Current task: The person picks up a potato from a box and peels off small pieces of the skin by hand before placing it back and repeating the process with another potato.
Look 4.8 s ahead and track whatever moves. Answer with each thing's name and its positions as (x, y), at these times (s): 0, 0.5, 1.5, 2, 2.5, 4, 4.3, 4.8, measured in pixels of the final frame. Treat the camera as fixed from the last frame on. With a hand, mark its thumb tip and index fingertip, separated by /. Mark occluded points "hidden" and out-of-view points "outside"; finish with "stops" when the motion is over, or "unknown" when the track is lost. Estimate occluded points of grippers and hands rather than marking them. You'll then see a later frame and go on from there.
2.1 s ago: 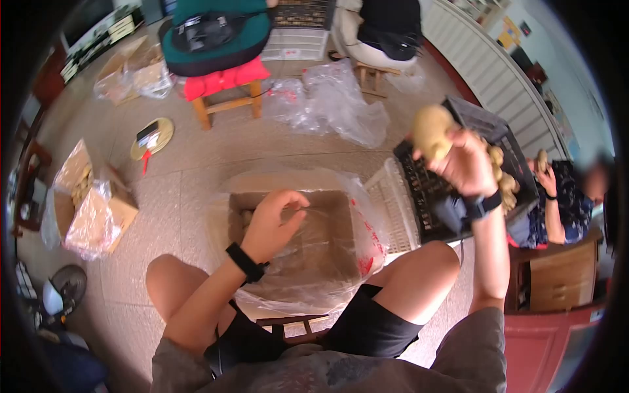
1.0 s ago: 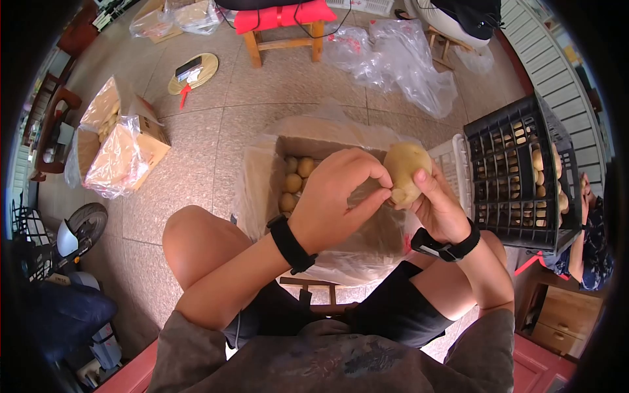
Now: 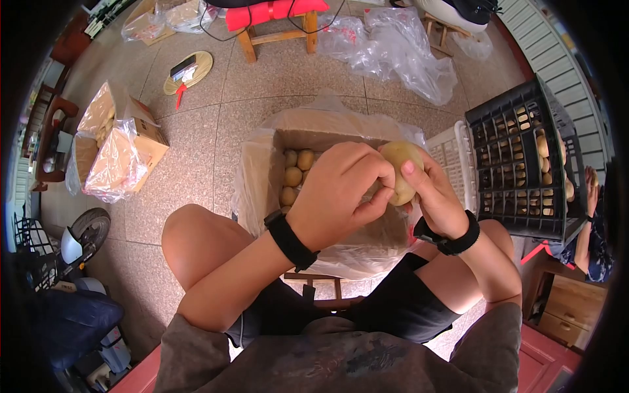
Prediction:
thin toothpick: (395, 191) (385, 174) hidden hidden hidden hidden hidden hidden
left hand: (382, 191)/(382, 183) (376, 178)/(372, 173) (365, 177)/(363, 172) (381, 192)/(369, 170) (367, 175)/(367, 168) (360, 173)/(359, 167) stops
right hand: (403, 159)/(385, 156) (410, 154)/(404, 143) (400, 163)/(397, 144) (425, 137)/(379, 163) (404, 169)/(381, 158) (383, 192)/(383, 158) (384, 192)/(384, 157) (380, 194)/(386, 153)

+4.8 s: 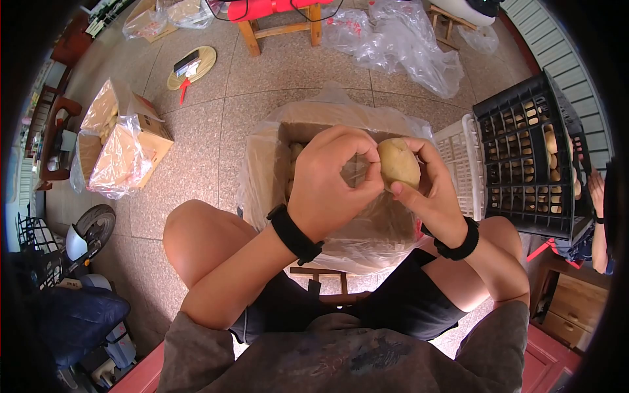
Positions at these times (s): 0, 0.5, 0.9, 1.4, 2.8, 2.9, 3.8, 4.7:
large yellow potato: (398, 165) (401, 165) (405, 172) (405, 179) (407, 161) (406, 161) (400, 165) (402, 166)
left hand: (372, 166)/(369, 159) (369, 164)/(370, 157) (374, 166)/(374, 162) (370, 167)/(373, 163) (375, 177)/(381, 161) (376, 177)/(382, 161) (377, 175)/(378, 170) (371, 174)/(374, 171)
right hand: (388, 188)/(394, 145) (404, 181)/(395, 144) (420, 183)/(389, 151) (414, 179)/(393, 163) (433, 146)/(390, 158) (433, 145)/(390, 158) (427, 153)/(386, 156) (424, 160)/(387, 159)

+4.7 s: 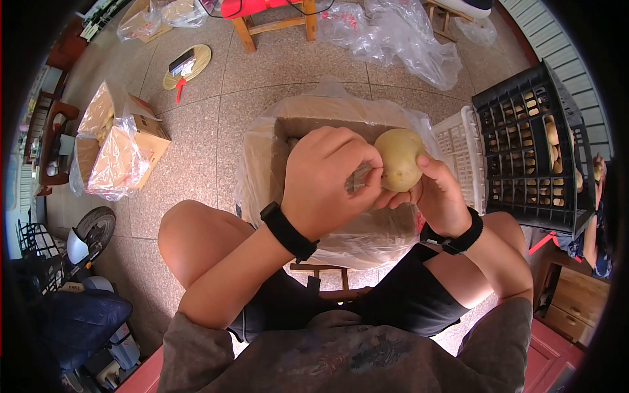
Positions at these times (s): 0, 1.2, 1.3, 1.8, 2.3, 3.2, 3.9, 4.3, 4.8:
left hand: (367, 168)/(370, 164) (366, 168)/(365, 165) (367, 169)/(367, 166) (367, 169)/(366, 166) (365, 168)/(368, 165) (363, 173)/(367, 169) (365, 171)/(362, 168) (374, 172)/(382, 167) (375, 172)/(377, 136)
right hand: (422, 152)/(384, 152) (421, 151)/(384, 154) (420, 151)/(385, 153) (421, 150)/(382, 155) (430, 144)/(382, 155) (427, 146)/(381, 157) (442, 145)/(389, 160) (438, 149)/(385, 159) (416, 161)/(385, 156)

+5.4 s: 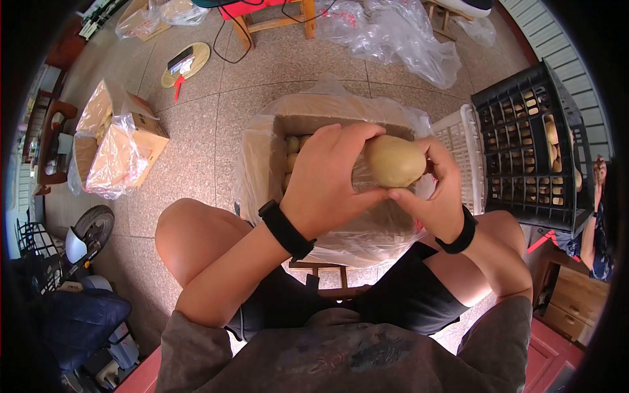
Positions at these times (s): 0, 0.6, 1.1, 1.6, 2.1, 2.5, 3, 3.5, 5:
large yellow potato: (396, 161) (386, 176) (386, 183) (387, 191) (387, 191) (388, 186) (391, 186) (378, 153) hidden
left hand: (384, 188)/(380, 129) (388, 194)/(393, 149) (387, 187)/(393, 160) (391, 200)/(382, 177) (392, 199)/(380, 180) (392, 195)/(375, 176) (388, 191)/(377, 177) (370, 177)/(365, 138) (245, 113)/(226, 69)
right hand: (387, 192)/(401, 154) (384, 204)/(406, 166) (389, 205)/(408, 179) (388, 210)/(408, 192) (391, 208)/(409, 192) (391, 200)/(417, 175) (393, 195)/(417, 170) (371, 166)/(371, 144) (309, 183)/(321, 176)

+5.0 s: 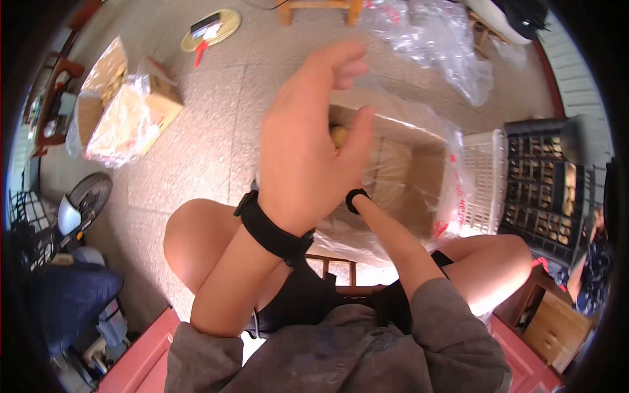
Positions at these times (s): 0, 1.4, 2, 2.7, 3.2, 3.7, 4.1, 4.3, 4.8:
oval yellow potato with eyes: hidden hidden (586, 177) (474, 186) (473, 199) (470, 207) (479, 195) (476, 190) (474, 202)
left hand: (357, 111)/(357, 52) (453, 190)/(450, 182) (436, 184)/(432, 179) (474, 232)/(487, 157) (466, 234)/(489, 177) (455, 230)/(489, 187) (465, 213)/(471, 178) (458, 194)/(464, 168) (460, 197)/(464, 182)
right hand: (333, 175)/(345, 169) (575, 178)/(580, 175) (584, 176)/(592, 174) (469, 212)/(493, 158) (461, 227)/(483, 168) (459, 221)/(482, 169) (455, 214)/(484, 163) (458, 217)/(484, 162) (453, 222)/(488, 174)

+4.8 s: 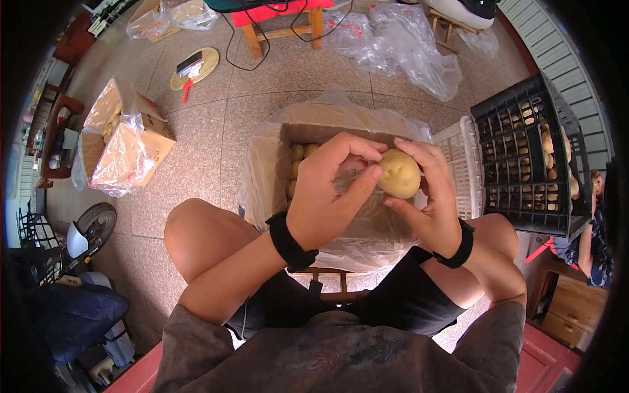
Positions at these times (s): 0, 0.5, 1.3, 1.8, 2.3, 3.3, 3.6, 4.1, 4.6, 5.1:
left hand: (375, 170)/(375, 155) (375, 172)/(378, 161) (366, 169)/(373, 163) (363, 152)/(367, 145) (381, 175)/(388, 156) (378, 183)/(382, 174) (377, 181)/(376, 174) (379, 180)/(383, 176) (370, 177)/(373, 171) (373, 178)/(376, 175)
right hand: (387, 201)/(399, 142) (385, 203)/(389, 146) (383, 203)/(387, 150) (385, 195)/(394, 140) (391, 193)/(398, 142) (398, 184)/(397, 144) (399, 182)/(398, 144) (394, 187)/(398, 144) stops

